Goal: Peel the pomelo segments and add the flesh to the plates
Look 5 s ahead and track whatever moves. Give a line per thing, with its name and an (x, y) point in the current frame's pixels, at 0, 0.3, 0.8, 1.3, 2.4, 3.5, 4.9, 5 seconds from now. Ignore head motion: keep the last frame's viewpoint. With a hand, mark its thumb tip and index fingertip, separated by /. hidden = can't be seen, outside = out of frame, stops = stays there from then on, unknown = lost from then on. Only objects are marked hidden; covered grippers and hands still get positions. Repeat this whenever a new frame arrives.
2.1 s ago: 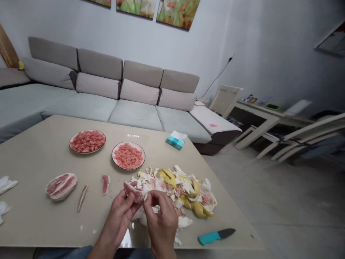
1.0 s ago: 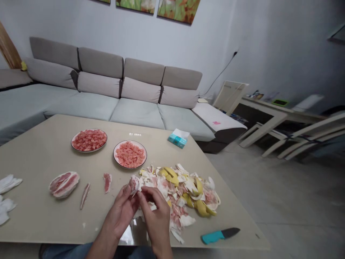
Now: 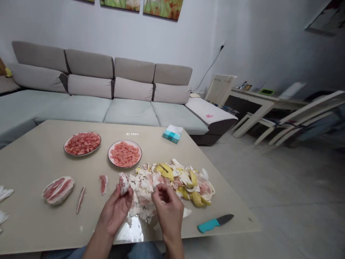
pink pomelo piece with white membrane: (124, 183) (126, 185) (134, 191) (137, 197) (131, 187) (127, 186) stops
left hand: (124, 187)/(125, 184) (126, 186)/(127, 184) (133, 193)/(131, 184) (136, 199)/(135, 188) (129, 187)/(129, 182) (123, 183)/(122, 179) (121, 183)/(121, 172) (120, 182)/(121, 172)
right hand: (156, 190)/(154, 189) (158, 187)/(154, 184) (143, 196)/(137, 194) (147, 200)/(141, 200) (150, 189)/(146, 184) (153, 189)/(149, 187) (140, 192)/(136, 192) (139, 194)/(135, 193)

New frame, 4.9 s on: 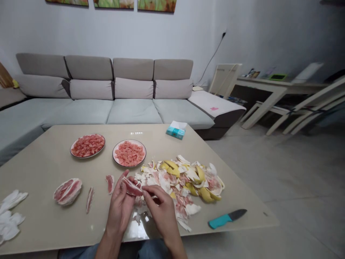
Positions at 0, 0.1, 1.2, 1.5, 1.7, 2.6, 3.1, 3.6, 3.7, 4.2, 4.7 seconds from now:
pink pomelo piece with white membrane: (133, 187) (132, 187) (134, 193) (145, 198) (130, 188) (131, 190) (134, 194) (139, 199) (139, 199) (133, 191) (139, 187)
left hand: (125, 182)/(125, 172) (125, 182)/(125, 172) (133, 183)/(133, 183) (144, 191)/(147, 194) (129, 181)/(134, 184) (131, 182)/(137, 184) (135, 183)/(138, 187) (141, 188)/(142, 195) (141, 188)/(142, 193) (132, 182)/(139, 183) (139, 187)/(138, 179)
right hand: (145, 191)/(141, 190) (144, 192)/(140, 192) (142, 192)/(142, 197) (149, 190)/(149, 195) (149, 191)/(148, 196) (157, 186)/(158, 191) (143, 193)/(140, 189) (145, 197)/(144, 204) (145, 198)/(144, 203) (148, 190)/(146, 187) (151, 191)/(146, 186)

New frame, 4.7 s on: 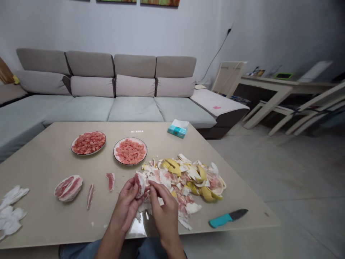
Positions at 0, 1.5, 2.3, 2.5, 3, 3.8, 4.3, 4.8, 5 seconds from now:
pink pomelo piece with white membrane: (140, 185) (141, 186) (152, 202) (154, 206) (156, 212) (157, 209) (153, 198) (154, 200) (153, 205)
left hand: (140, 185)/(139, 177) (144, 190)/(137, 179) (152, 207)/(152, 197) (153, 208)/(153, 203) (154, 211)/(154, 214) (153, 211)/(155, 210) (151, 205)/(153, 197) (149, 206)/(153, 200) (148, 209)/(152, 205)
right hand: (152, 189)/(147, 185) (147, 192)/(145, 186) (148, 200)/(151, 196) (147, 200)/(153, 202) (146, 204)/(155, 210) (147, 200)/(156, 205) (158, 190)/(149, 191) (159, 187)/(153, 197) (157, 188)/(151, 199)

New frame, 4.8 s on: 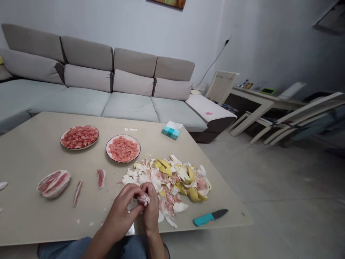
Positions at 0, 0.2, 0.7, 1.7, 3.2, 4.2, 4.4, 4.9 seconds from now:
pink pomelo piece with white membrane: (144, 199) (143, 203) (148, 205) (136, 189) (144, 195) (139, 203) (137, 197) (136, 196)
left hand: (139, 204)/(144, 198) (138, 207)/(142, 203) (142, 208)/(149, 202) (133, 192)/(129, 193) (138, 202)/(143, 192) (139, 198)/(144, 201) (136, 192)/(141, 193) (137, 197)/(141, 194)
right hand: (150, 185)/(143, 195) (148, 187)/(141, 197) (152, 190)/(146, 200) (143, 187)/(138, 183) (143, 202)/(141, 199) (141, 208)/(138, 199) (137, 203)/(139, 192) (139, 203)/(136, 195)

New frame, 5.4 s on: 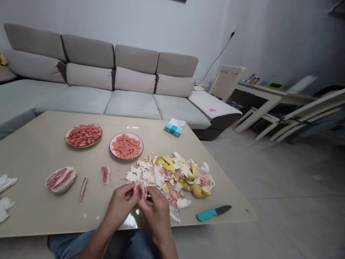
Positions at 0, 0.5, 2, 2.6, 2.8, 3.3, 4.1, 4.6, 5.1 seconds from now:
pink pomelo piece with white membrane: (140, 191) (141, 185) (116, 175) (117, 178) (116, 180) (95, 183) (99, 176) stops
pink pomelo segment: hidden hidden hidden hidden hidden (139, 174) (114, 173) hidden hidden
thin pomelo segment: (84, 189) (84, 189) (84, 189) (84, 189) (84, 189) (84, 189) (83, 178) (91, 185) (88, 186)
left hand: (140, 190)/(143, 192) (141, 191)/(141, 184) unknown
right hand: (144, 194)/(141, 194) (143, 187)/(140, 188) (120, 183)/(118, 177) (125, 181)/(122, 180) (123, 179)/(123, 178) (138, 172)/(135, 174) (114, 175)/(113, 168) (97, 181)/(95, 179) (99, 178)/(96, 178)

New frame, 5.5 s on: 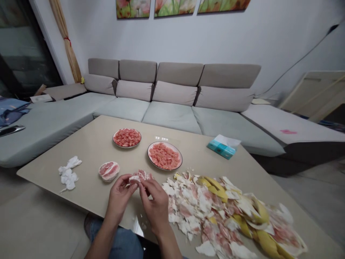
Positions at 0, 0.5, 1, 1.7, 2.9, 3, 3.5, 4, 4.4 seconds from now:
thin pomelo segment: (135, 180) (136, 184) (131, 181) (126, 177) stops
large peeled pomelo chunk: (109, 170) (109, 170) (109, 170) (110, 171) (142, 189) (141, 189) (138, 197) (140, 202) (133, 193)
right hand: (141, 186)/(137, 180) (155, 182)/(153, 186) (166, 182)/(164, 177) (155, 180)/(152, 188) (148, 193)/(149, 182) (148, 194)/(149, 184) (151, 194)/(144, 192) (152, 199)/(146, 199) (177, 185)/(176, 185)

